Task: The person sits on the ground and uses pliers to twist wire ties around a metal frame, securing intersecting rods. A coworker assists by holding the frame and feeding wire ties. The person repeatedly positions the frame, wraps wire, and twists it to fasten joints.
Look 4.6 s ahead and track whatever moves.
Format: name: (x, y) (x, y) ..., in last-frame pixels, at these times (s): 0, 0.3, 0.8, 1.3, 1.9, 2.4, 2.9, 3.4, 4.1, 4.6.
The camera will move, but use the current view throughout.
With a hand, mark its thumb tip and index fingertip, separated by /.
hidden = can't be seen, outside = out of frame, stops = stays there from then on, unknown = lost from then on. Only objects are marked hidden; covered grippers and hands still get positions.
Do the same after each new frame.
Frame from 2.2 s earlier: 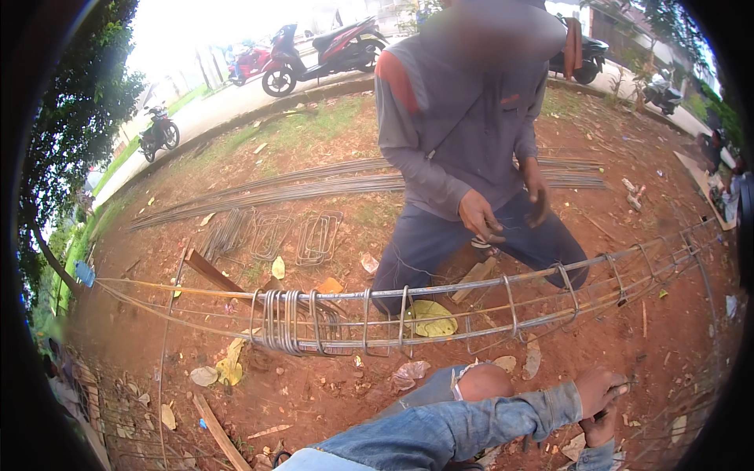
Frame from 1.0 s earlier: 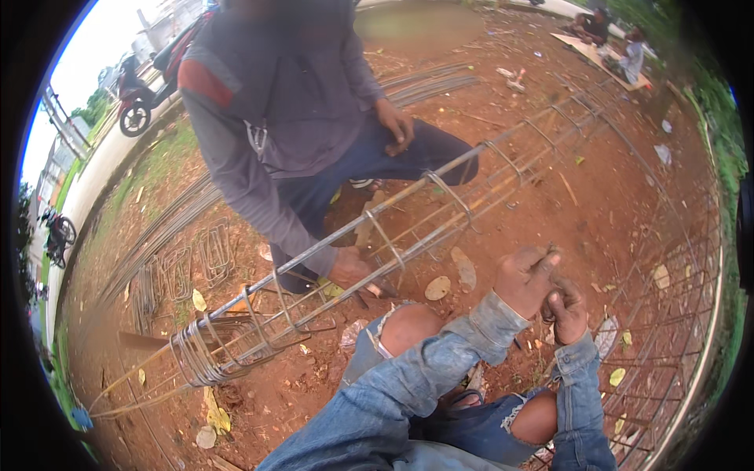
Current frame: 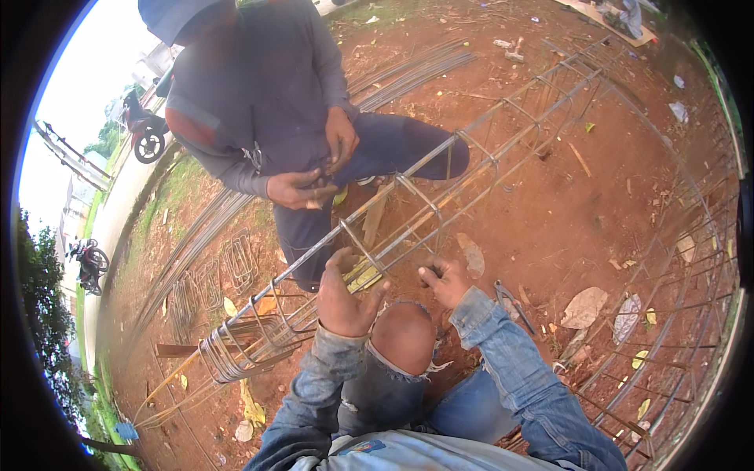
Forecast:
thin wire tie: (422, 253) (384, 257) (383, 259) stops
left hand: (381, 276)/(353, 256) (385, 258)/(367, 238) (380, 263)/(372, 251) (369, 264)/(361, 237) (359, 264)/(335, 236) (370, 269)/(365, 250) (380, 273)/(383, 259) (386, 271)/(381, 261) (390, 275)/(373, 262) (546, 365)/(546, 357)
right hand: (420, 274)/(417, 269) (383, 261)/(378, 254) (386, 271)/(380, 256) (385, 270)/(382, 258) (383, 267)/(379, 254) (387, 268)/(383, 256) (393, 290)/(397, 284) (389, 247)/(394, 236) (423, 253)/(416, 263) (509, 344)/(521, 331)

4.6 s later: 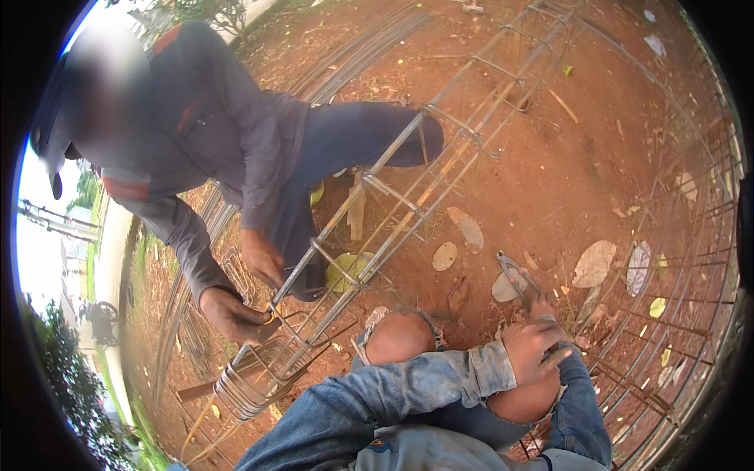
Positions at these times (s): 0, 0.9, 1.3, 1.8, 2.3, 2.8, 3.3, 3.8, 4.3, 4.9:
steel pliers with orange-trimmed handles: (520, 281) (515, 321) (512, 352) (491, 360) (514, 354) (437, 383) (411, 305) (408, 300) (415, 292) (407, 295)
left hand: (566, 351)/(564, 342) (515, 470)/(523, 463) outside/(494, 464) (495, 470)/(498, 461) (499, 467)/(510, 454) (520, 299)/(532, 289) (470, 249)/(476, 247) (449, 262)/(477, 249) (452, 254)/(478, 242) (455, 246)/(473, 249)
right hand: (523, 310)/(534, 294) (505, 331)/(513, 330) (483, 329)/(484, 328) (458, 340)/(455, 336) (471, 332)/(474, 320) (534, 348)/(540, 327) (527, 313)/(511, 259) (526, 320)/(516, 240) (530, 301)/(519, 240) (526, 273)/(520, 246)

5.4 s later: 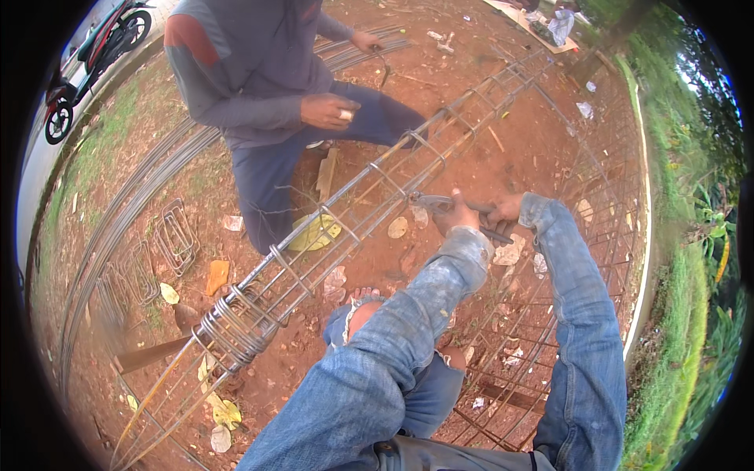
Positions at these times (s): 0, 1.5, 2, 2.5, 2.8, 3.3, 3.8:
left hand: (455, 189)/(446, 206) (461, 198)/(446, 216) (463, 192)/(442, 209) (471, 192)/(466, 198) (470, 195)/(470, 199) (479, 191)/(468, 197) (459, 188)/(454, 207)
right hand: (487, 224)/(485, 218) (492, 243)/(492, 246) (492, 233)/(488, 216) (498, 220)/(491, 188) (498, 205)/(485, 179) (504, 206)/(487, 182) (506, 240)/(498, 231)

